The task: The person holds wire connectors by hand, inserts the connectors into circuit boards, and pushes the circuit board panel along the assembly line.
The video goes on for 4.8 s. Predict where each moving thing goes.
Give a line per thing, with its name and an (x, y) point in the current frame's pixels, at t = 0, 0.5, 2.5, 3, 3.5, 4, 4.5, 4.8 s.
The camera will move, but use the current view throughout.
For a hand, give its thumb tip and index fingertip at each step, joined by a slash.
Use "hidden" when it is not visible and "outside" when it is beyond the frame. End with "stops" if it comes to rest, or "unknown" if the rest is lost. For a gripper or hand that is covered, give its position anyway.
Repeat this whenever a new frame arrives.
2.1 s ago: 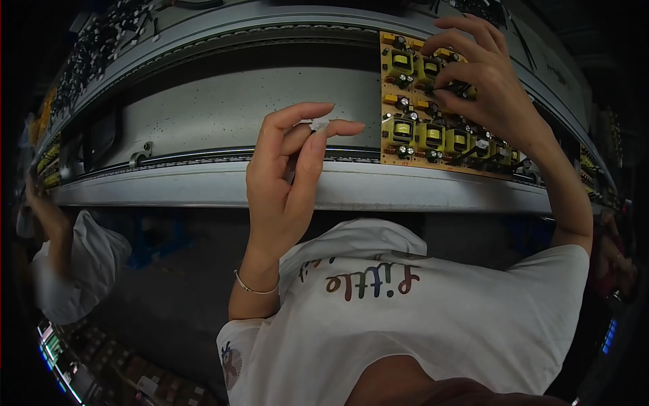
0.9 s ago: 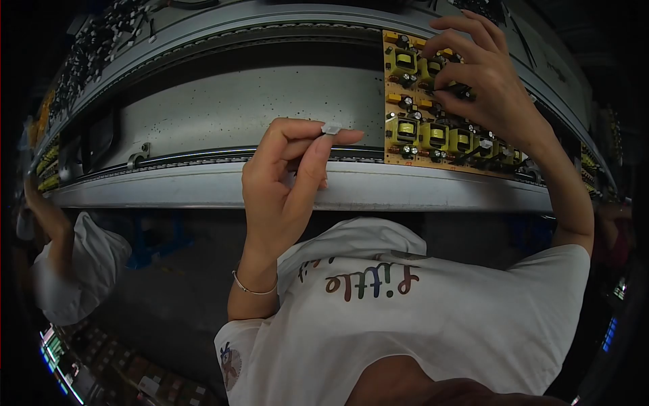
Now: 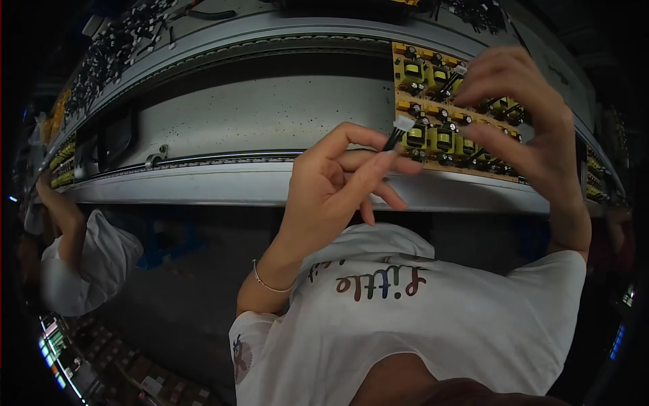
black wire connector with white plug: (396, 134) (453, 229) hidden hidden (464, 152) (476, 139) stops
left hand: (382, 158)/(384, 146) (418, 238)/(415, 224) unknown
right hand: (474, 134)/(467, 101) (449, 236)/(450, 218) (455, 165)/(462, 168) (453, 163)/(460, 162) (463, 159)/(472, 151) (489, 129)/(500, 120) outside outside

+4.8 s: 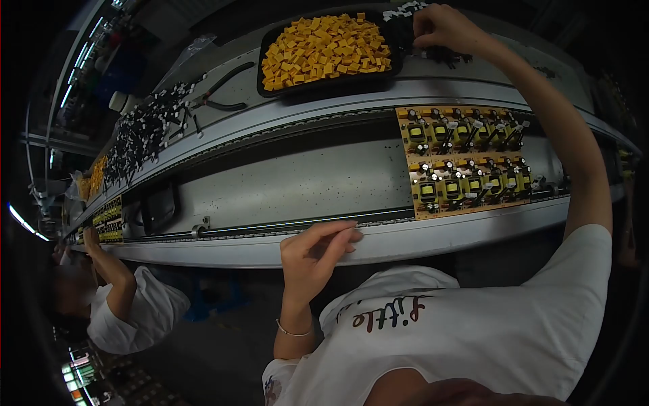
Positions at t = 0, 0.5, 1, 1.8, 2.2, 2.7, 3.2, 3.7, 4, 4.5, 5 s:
black wire connector with white plug: (416, 43) (424, 194) (433, 188) (445, 144) (444, 142) (445, 144) (446, 144) (445, 135) stops
left hand: (347, 232)/(350, 220) (406, 211)/(421, 196) (411, 231)/(417, 217) (371, 211)/(373, 203) (374, 213)/(377, 203) unknown
right hand: (422, 44)/(422, 34) (433, 180)/(432, 165) (439, 203)/(438, 190) (436, 139)/(433, 130) (434, 136)/(432, 128) (434, 136)/(432, 129) (435, 135)/(434, 127) (449, 111)/(448, 102) (438, 60)/(437, 54) (427, 47)/(427, 41) (432, 31)/(432, 25)

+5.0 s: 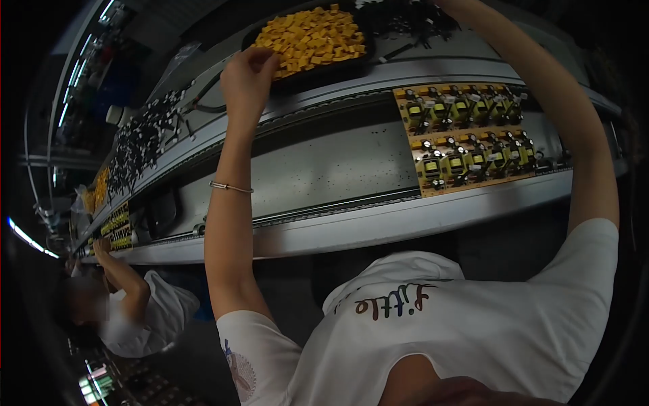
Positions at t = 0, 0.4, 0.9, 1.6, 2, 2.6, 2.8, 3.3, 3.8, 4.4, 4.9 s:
black wire connector with white plug: hidden hidden hidden (531, 32) (540, 35) hidden hidden (554, 119) (469, 161) (455, 207) (463, 255)
left hand: (275, 58)/(267, 54) (280, 9)/(279, 5) (590, 66)/(586, 54) (621, 133)/(619, 125) (621, 142)/(621, 132) unknown
right hand: (405, 12)/(405, 6) (501, 7)/(501, 2) (518, 39)/(517, 33) (531, 35)/(529, 29) (539, 35)/(538, 30) unknown

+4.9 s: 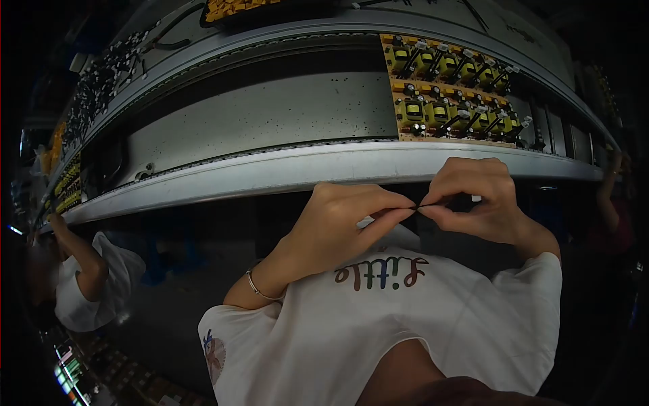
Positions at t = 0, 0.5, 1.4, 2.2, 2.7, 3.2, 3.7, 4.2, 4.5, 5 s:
black wire connector with white plug: (434, 206) (445, 137) (444, 139) (447, 139) stops
left hand: (399, 213)/(407, 202) (343, 137)/(345, 125) (348, 143)/(349, 131) (348, 141)/(348, 134) unknown
right hand: (428, 212)/(429, 202) (435, 138)/(438, 137) (432, 135)/(436, 135) (436, 133)/(439, 134) (437, 134)/(441, 135) (437, 132)/(441, 133) (439, 135)/(442, 137) (440, 134)/(444, 138) (436, 133)/(438, 131) (436, 130)/(436, 125)

